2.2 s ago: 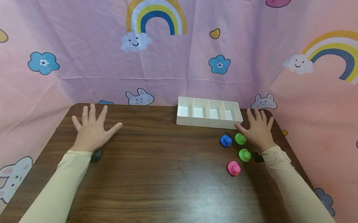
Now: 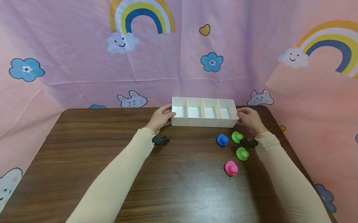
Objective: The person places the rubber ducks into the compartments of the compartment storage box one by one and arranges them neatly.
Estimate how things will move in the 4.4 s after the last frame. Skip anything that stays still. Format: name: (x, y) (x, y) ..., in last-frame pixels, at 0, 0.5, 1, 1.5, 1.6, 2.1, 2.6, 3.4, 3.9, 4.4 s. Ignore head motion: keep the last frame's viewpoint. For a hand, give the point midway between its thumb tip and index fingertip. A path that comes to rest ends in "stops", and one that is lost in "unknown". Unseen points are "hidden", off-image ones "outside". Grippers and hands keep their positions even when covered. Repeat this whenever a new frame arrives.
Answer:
white four-compartment storage box: (204, 113) (204, 112) (204, 113) (195, 114) (194, 114) (182, 116) (170, 123) (163, 141) (165, 150) (164, 150)
left hand: (168, 109) (168, 109) (168, 110) (159, 111) (157, 111) (144, 115) (130, 122) (119, 142) (119, 153) (117, 144)
right hand: (231, 112) (231, 113) (230, 113) (222, 113) (220, 113) (209, 114) (199, 121) (195, 140) (199, 149) (199, 149)

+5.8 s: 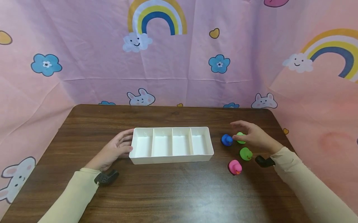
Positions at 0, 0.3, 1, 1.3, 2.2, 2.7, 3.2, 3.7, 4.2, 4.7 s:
blue rubber duck: (227, 140) (227, 140) (226, 141) (226, 141) (224, 130) (216, 126) (203, 125) (182, 125) (166, 127) (148, 131)
right hand: (226, 132) (224, 137) (223, 139) (222, 140) (221, 129) (212, 124) (198, 122) (179, 123) (162, 125) (144, 129)

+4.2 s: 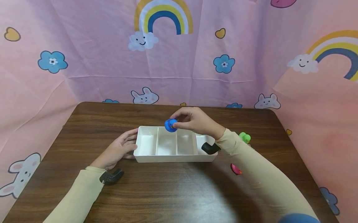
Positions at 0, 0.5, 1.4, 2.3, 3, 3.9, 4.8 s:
blue rubber duck: (171, 126) (153, 130) (146, 143) stops
right hand: (167, 124) (149, 128) (138, 142) (140, 143) (199, 121) (241, 136) (241, 138)

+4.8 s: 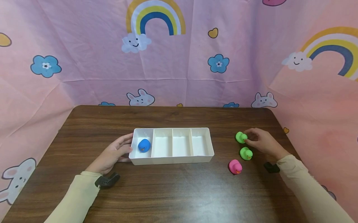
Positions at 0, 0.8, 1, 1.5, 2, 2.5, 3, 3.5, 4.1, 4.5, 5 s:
green rubber duck: (241, 138) (241, 137) (241, 138) (241, 137) (239, 134) (231, 127) (215, 125) (197, 127) (171, 132) (164, 140) (162, 146)
right hand: (238, 138) (237, 138) (238, 138) (237, 138) (235, 133) (227, 128) (210, 125) (192, 127) (166, 134) (157, 141) (155, 145)

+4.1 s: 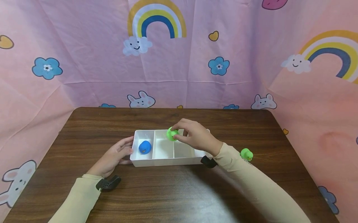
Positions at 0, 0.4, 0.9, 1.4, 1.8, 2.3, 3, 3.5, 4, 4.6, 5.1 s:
green rubber duck: (172, 134) (165, 142) (163, 147) stops
right hand: (167, 135) (158, 143) (156, 146) (156, 147) (157, 145) (200, 129) (243, 151) (242, 154) stops

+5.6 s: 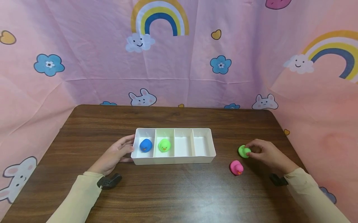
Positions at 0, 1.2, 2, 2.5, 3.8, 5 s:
green rubber duck: (244, 151) (209, 130) (193, 135) (190, 136) (184, 144) (183, 145)
right hand: (240, 151) (205, 132) (189, 136) (185, 138) (178, 144) (177, 145)

